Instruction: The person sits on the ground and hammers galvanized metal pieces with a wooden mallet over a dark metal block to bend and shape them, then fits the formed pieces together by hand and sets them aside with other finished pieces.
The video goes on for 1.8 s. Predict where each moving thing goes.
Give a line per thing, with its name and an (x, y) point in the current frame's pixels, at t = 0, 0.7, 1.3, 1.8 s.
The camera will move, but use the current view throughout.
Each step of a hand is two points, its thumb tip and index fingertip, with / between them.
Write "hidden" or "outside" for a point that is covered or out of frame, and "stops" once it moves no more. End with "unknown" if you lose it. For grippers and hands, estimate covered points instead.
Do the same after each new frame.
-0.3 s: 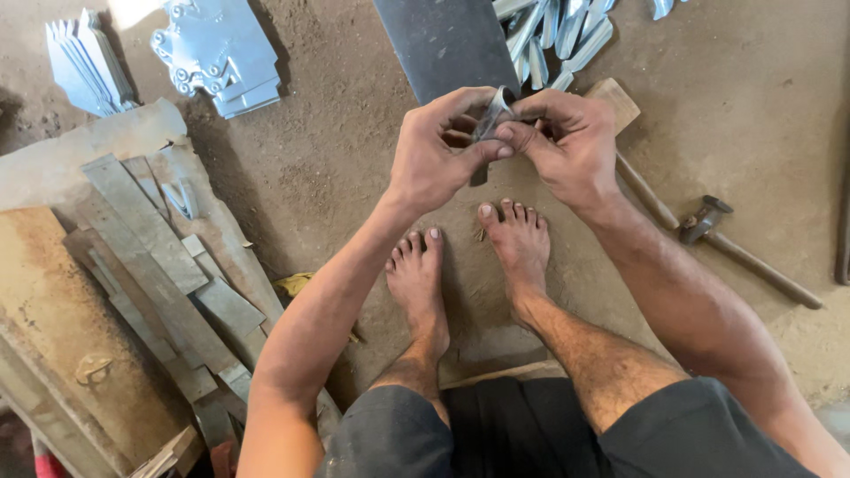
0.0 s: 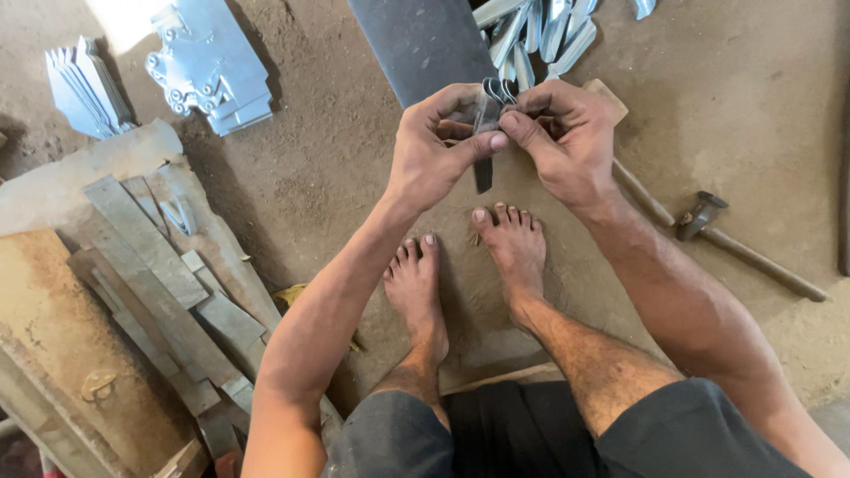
bent galvanized metal piece: (487, 133) (575, 64) (611, 48) (554, 98)
left hand: (504, 140)/(497, 95) outside outside (574, 77)/(574, 65)
right hand: (510, 118)/(515, 112) (625, 25)/(626, 30) (690, 12)/(686, 25) (586, 53)/(584, 55)

